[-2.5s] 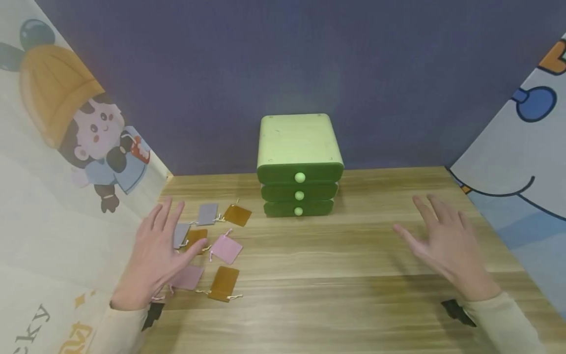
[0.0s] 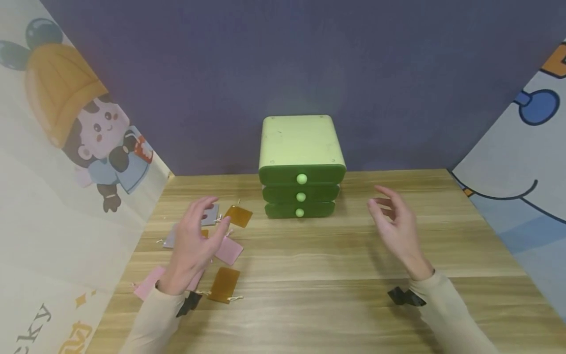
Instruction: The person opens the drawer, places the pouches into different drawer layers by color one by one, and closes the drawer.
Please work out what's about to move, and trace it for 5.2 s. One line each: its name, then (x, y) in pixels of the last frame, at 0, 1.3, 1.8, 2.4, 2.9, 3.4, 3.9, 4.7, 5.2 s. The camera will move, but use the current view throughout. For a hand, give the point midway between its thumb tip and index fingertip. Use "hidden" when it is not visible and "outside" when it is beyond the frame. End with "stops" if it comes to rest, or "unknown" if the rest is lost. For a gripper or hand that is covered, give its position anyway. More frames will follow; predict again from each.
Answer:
left hand: (224, 210) (254, 207) (266, 209) (282, 206) (289, 201) (298, 196) (301, 189) (307, 182) (307, 181)
right hand: (376, 196) (360, 185) (356, 182) (350, 178) (349, 174) (350, 170) (347, 167) (344, 160) (346, 159)

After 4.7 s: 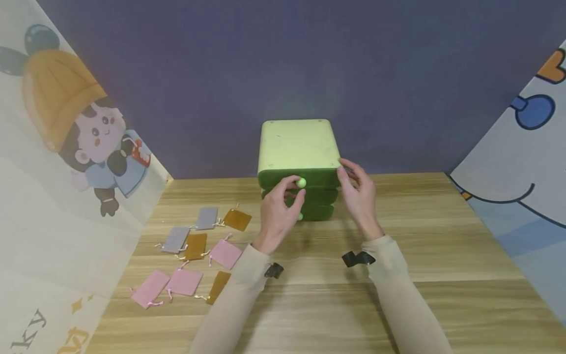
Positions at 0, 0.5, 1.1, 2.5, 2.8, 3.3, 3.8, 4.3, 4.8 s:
green drawer with round knob: (301, 179) (301, 179) (302, 180) (304, 190) (304, 192) (304, 193) (305, 195) stops
left hand: (305, 185) (306, 184) (307, 185) (309, 199) (309, 202) (309, 206) (309, 210) (309, 214) (310, 217)

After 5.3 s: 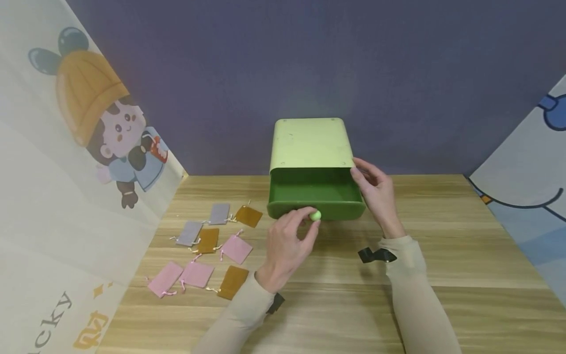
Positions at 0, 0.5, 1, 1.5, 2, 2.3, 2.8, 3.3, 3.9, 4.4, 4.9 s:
left hand: (320, 218) (320, 221) (319, 223) (314, 225) (295, 228) (287, 225) (268, 224) (254, 216) (239, 214) (245, 210) (248, 213)

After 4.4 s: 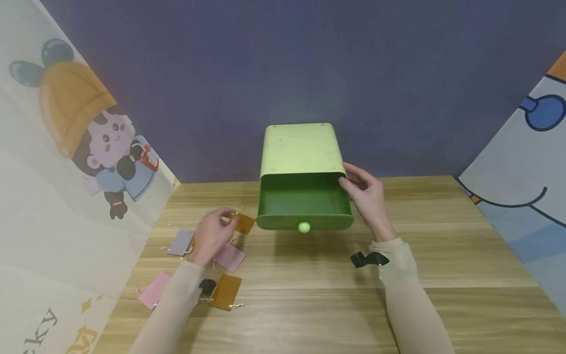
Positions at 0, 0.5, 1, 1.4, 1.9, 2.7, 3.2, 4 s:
brown drawstring pouch: (243, 223) (243, 223) (243, 223) (243, 224) (244, 225) (247, 227) (244, 214) (237, 196)
left hand: (237, 216) (240, 219) (242, 225) (242, 227) (242, 228) (243, 228) (242, 218) (234, 195)

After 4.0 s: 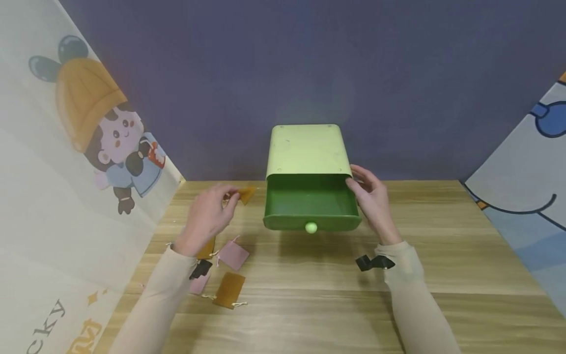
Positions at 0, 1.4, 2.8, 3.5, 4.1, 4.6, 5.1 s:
brown drawstring pouch: (246, 195) (267, 184) (296, 188) (306, 192) (308, 205) stops
left hand: (241, 194) (259, 185) (288, 188) (300, 191) (306, 193) (296, 183) (270, 179)

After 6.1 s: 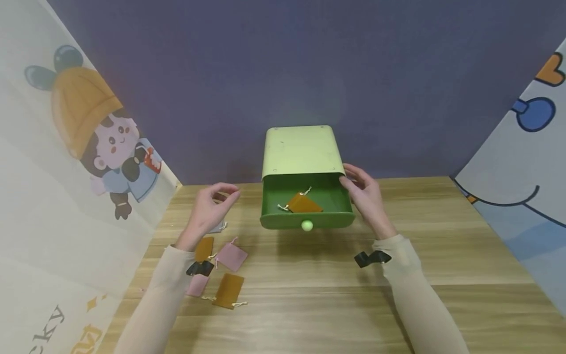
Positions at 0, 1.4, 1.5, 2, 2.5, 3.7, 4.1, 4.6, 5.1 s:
left hand: (240, 192) (218, 217) (217, 219) (208, 227) (205, 243) (204, 255) (204, 255) (204, 254) (199, 248)

